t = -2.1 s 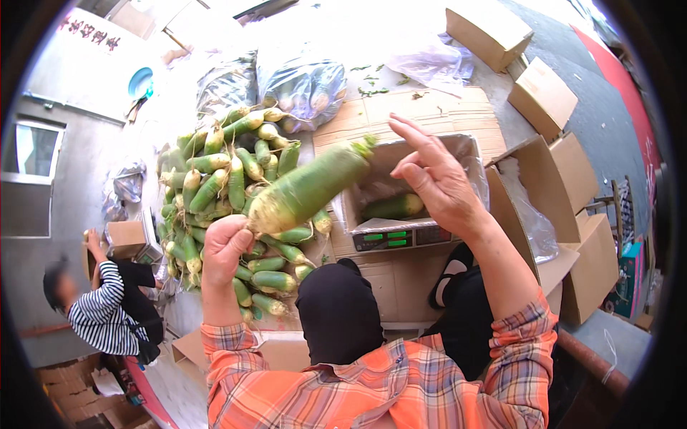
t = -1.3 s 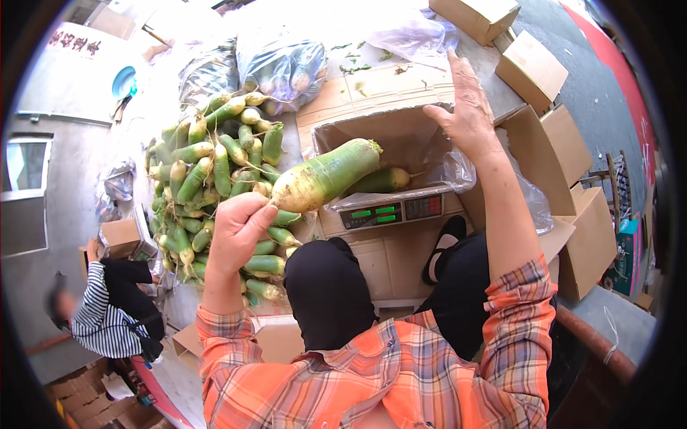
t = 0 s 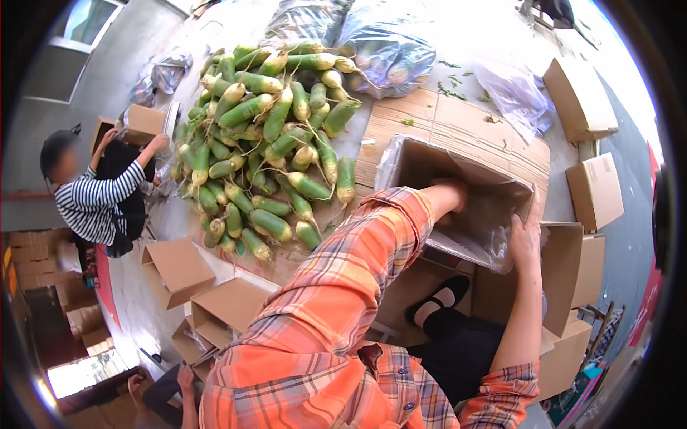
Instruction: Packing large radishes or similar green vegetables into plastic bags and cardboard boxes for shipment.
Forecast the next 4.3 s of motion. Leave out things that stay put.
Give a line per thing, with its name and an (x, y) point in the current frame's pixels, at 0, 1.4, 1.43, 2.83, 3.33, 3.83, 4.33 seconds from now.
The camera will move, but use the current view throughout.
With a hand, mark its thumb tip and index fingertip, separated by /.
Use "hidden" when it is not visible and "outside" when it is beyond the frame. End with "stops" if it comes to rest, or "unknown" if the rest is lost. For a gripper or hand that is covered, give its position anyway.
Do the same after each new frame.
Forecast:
plastic-lined cardboard box: (456, 204) (460, 201) (459, 201) (454, 199) (460, 201) (472, 205) (471, 206)
green radish with pale root: (259, 83) (261, 87) (260, 87) (464, 208) hidden hidden hidden
green radish with pale root: (288, 143) (288, 143) (288, 143) (288, 143) (288, 143) (288, 143) (276, 196)
left hand: (465, 213)/(456, 202) (282, 98)/(279, 107) (277, 99)/(275, 107) (480, 179)/(478, 193) (469, 248)/(466, 241) (405, 184)/(406, 178) (293, 197)/(295, 197)
right hand: (519, 216)/(538, 183) (527, 219)/(544, 185) (526, 219)/(543, 186) (511, 220)/(528, 202) (516, 225)/(525, 205) (527, 224)/(533, 209) (528, 223)/(535, 211)

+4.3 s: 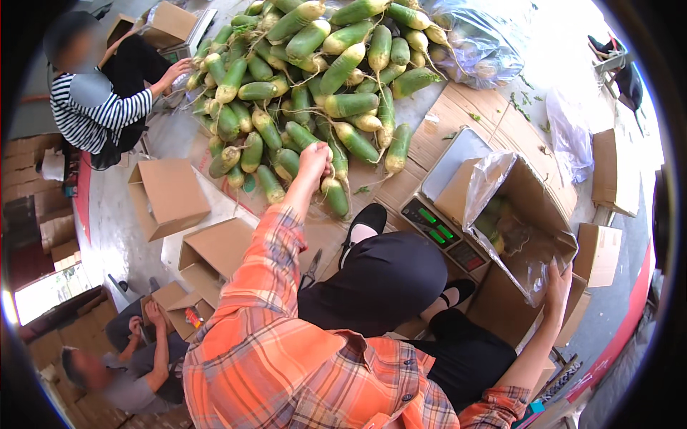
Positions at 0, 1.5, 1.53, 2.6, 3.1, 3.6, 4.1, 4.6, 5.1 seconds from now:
plastic-lined cardboard box: (510, 223) (495, 215) (495, 216) (509, 219) (506, 229) (502, 248) (503, 248) (515, 222) (515, 215)
green radish with pale root: (306, 139) (549, 225) (548, 235) (500, 208) stops
thick green radish: (297, 20) (297, 20) (297, 20) (297, 20) (297, 20) outside (368, 5) (321, 94) (264, 207)
left hand: (327, 147)/(329, 147) (581, 198)/(578, 211) (580, 218)/(577, 226) (486, 156)/(488, 154) (388, 115)/(388, 111) (387, 4)/outside (398, 19)/(395, 26) (248, 44)/(271, 50) (162, 175)/(164, 187)
right hand: (554, 261)/(560, 251) (546, 255)/(556, 245) (546, 255)/(556, 245) (550, 257)/(556, 245) (552, 261)/(556, 250) (553, 269)/(558, 259) (555, 266)/(559, 255) (576, 258)/(586, 242) (351, 246)/(347, 210)

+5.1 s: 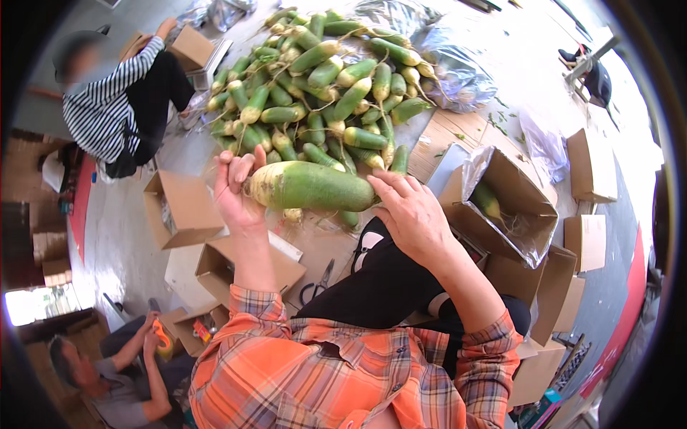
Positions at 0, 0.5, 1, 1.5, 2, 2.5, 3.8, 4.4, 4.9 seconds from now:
plastic-lined cardboard box: (500, 206) (500, 206) (500, 206) (500, 206) (492, 204) (491, 208) (489, 194) (498, 216) (497, 222)
thick green radish: (311, 187) (304, 197) (304, 206) (302, 175) (491, 165) (478, 216) (488, 201) stops
left hand: (217, 158)/(222, 165) (221, 175)/(225, 179) (205, 184)/(222, 186) (206, 149)/(214, 156) (495, 91)/(513, 117) (504, 228)/(500, 228) (506, 230)/(503, 221) (341, 157)/(345, 167) (333, 96)/(328, 95)
right hand: (382, 212)/(379, 182) (366, 218)/(377, 220) (365, 222)/(377, 229) (431, 176)/(431, 165) (541, 223)/(551, 209) (552, 219)/(558, 206) (509, 198)/(511, 193) (551, 226)/(551, 224) (544, 229)/(543, 226)

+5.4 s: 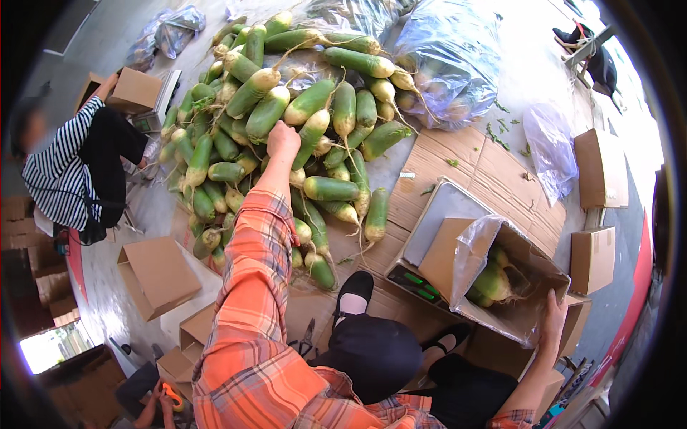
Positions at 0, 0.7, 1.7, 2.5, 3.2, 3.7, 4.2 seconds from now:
plastic-lined cardboard box: (500, 277) (500, 276) (527, 309) (519, 297) stops
thick green radish: (491, 280) (491, 280) (491, 280) (491, 280) (496, 294) (495, 310) (513, 325)
plump green radish with long root: (309, 102) (321, 192) (600, 358) (528, 294) (537, 307) (537, 307) (542, 299)
left hand: (293, 127)/(286, 129) (261, 182)/(261, 202) (486, 299)/(490, 282) (481, 280)/(478, 268) (483, 262)/(486, 247) (482, 264)/(485, 247) (485, 273)/(483, 262)
right hand: (553, 290)/(550, 284) (560, 287)/(568, 279) (577, 318)/(597, 288) (515, 269)/(509, 262) (495, 292)/(501, 277) (496, 288)/(499, 280) (512, 258)/(518, 256)

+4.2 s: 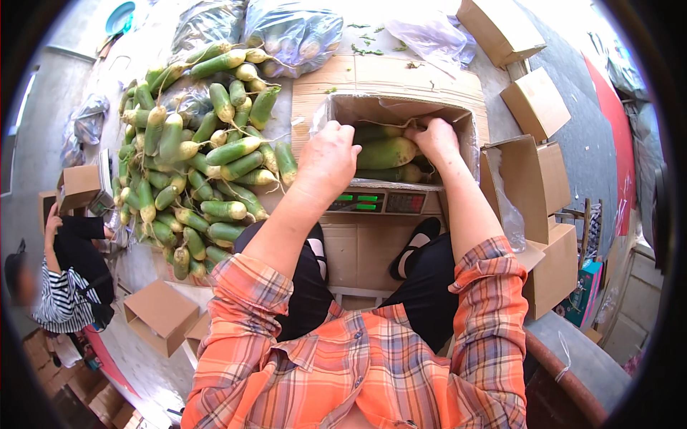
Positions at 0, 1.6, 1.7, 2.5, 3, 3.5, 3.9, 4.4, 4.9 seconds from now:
thick green radish: (384, 152) (384, 152) (384, 152) (384, 152) (384, 152) (384, 152) (384, 152) (393, 167) (391, 149)
plump green radish with long root: (419, 131) (373, 134) (377, 134) (388, 136) (400, 136) (393, 136) (390, 134) (407, 126) (444, 126)
left hand: (359, 147)/(350, 140) (409, 192)/(384, 178) (409, 192)/(384, 178) (386, 166)/(372, 161) (382, 150)/(385, 132) (373, 148)/(371, 135) (368, 152)/(366, 145) (372, 178)/(372, 157) (374, 165)/(374, 140)
right hand: (409, 130)/(419, 127) (393, 158)/(403, 130) (398, 158)/(408, 131) (406, 141)/(411, 132) (404, 141)/(406, 130) (400, 152)/(406, 135) (398, 143)/(405, 138) (415, 136)/(429, 115) (449, 138)/(461, 111)

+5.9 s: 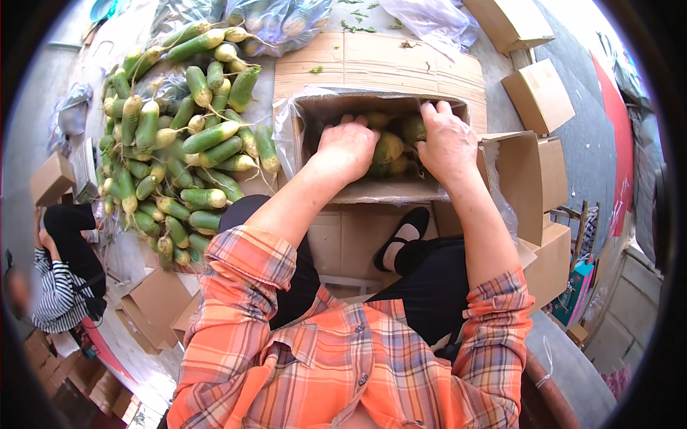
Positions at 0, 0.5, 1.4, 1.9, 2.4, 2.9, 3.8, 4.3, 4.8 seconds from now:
plastic-lined cardboard box: (378, 147) (376, 142) (377, 136) (377, 125) (374, 128) (377, 133) stops
thick green radish: (383, 148) (377, 140) (356, 143) (356, 143) (356, 143) (356, 143) (356, 143) (356, 143) hidden
plump green radish with long root: (413, 130) (422, 120) stops
green radish with bulbous pale end: hidden hidden hidden (182, 153) (182, 153) (181, 153) (197, 189) (443, 170) (419, 157)
left hand: (363, 162)/(371, 137) (365, 152)/(362, 133) (265, 89)/(270, 81) (208, 212)/(212, 205) (269, 235)/(271, 232) (207, 170)/(201, 161) (164, 213)/(174, 225) (418, 142)/(401, 161) (404, 149)/(386, 156)
right hand: (428, 141)/(430, 114) (440, 118)/(441, 109) (465, 127)/(487, 110) (460, 133)/(468, 119) (465, 136)/(474, 137) (466, 141)/(471, 139) (461, 150)/(463, 129) (455, 153)/(453, 133) (456, 156)/(455, 137)

